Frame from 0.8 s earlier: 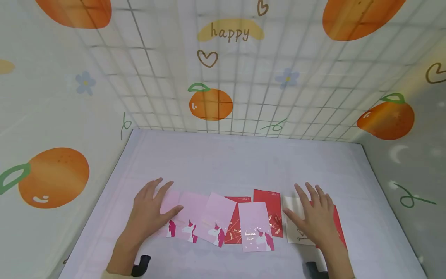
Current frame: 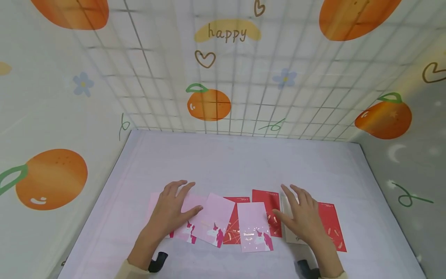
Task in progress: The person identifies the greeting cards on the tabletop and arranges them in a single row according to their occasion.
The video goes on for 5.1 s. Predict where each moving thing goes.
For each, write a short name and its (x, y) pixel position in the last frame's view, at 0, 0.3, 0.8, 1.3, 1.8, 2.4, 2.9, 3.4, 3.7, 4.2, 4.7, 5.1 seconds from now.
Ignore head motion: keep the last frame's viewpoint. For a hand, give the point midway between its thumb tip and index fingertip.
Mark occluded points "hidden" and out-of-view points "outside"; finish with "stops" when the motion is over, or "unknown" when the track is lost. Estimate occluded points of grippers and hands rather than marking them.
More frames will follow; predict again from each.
left hand: (196, 196) (206, 197) (222, 205) (236, 209) (237, 210) (239, 211) (238, 212) (238, 217) (238, 215) (238, 214) (239, 213) (240, 209)
right hand: (276, 200) (273, 202) (267, 205) (261, 209) (260, 210) (260, 210) (261, 209) (262, 209) (261, 206) (260, 206) (261, 205) (262, 202)

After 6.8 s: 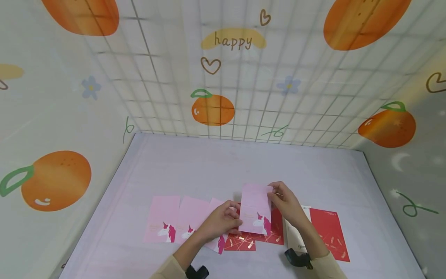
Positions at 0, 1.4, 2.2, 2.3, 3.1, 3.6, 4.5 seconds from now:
pink unicorn greeting card: (256, 209) (248, 199) (244, 197) (243, 196) (215, 182) (196, 172) (172, 159)
left hand: (241, 215) (234, 208) (229, 205) (229, 204) (202, 189) (182, 179) (158, 166)
right hand: (265, 191) (261, 201) (256, 203) (255, 203) (228, 188) (209, 179) (185, 168)

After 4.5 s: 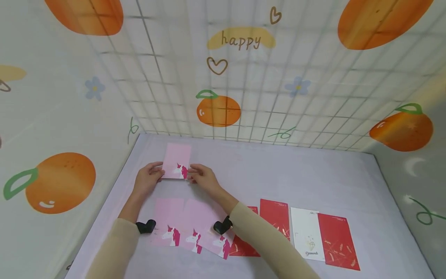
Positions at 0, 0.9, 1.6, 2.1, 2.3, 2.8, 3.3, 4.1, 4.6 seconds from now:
left hand: (162, 167) (153, 162) (153, 161) (153, 161) (153, 161) (156, 160) (174, 166) (199, 192) (208, 201)
right hand: (190, 170) (179, 167) (178, 167) (177, 168) (177, 168) (179, 167) (193, 170) (222, 198) (232, 208)

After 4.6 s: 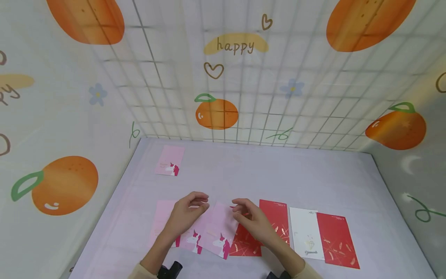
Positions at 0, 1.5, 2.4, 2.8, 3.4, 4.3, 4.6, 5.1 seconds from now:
pink unicorn greeting card: (220, 230) (218, 230) (219, 231) (219, 231) (220, 230) (225, 223) (227, 219) (235, 209)
left hand: (207, 201) (216, 210) (214, 212) (214, 214) (213, 212) (218, 204) (220, 204) (222, 208)
right hand: (231, 208) (236, 218) (235, 217) (236, 216) (235, 214) (240, 207) (243, 203) (251, 195)

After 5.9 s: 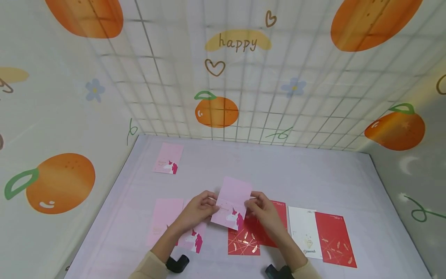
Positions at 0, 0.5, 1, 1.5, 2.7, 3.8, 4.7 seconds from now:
pink unicorn greeting card: (231, 203) (227, 196) (227, 196) (223, 191) (198, 158) (193, 159) (193, 160)
left hand: (218, 204) (214, 199) (214, 199) (210, 193) (185, 161) (181, 161) (180, 161)
right hand: (245, 198) (240, 203) (239, 203) (235, 197) (210, 163) (201, 163) (201, 163)

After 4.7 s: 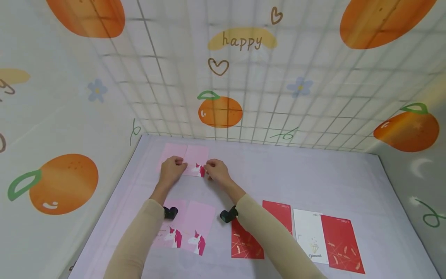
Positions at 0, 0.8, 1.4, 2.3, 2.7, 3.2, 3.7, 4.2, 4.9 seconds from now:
left hand: (183, 161) (190, 159) (192, 173) (195, 191) (193, 194) (191, 198) (190, 203) (190, 205) (189, 208)
right hand: (204, 164) (208, 163) (217, 177) (222, 196) (220, 200) (215, 204) (212, 209) stops

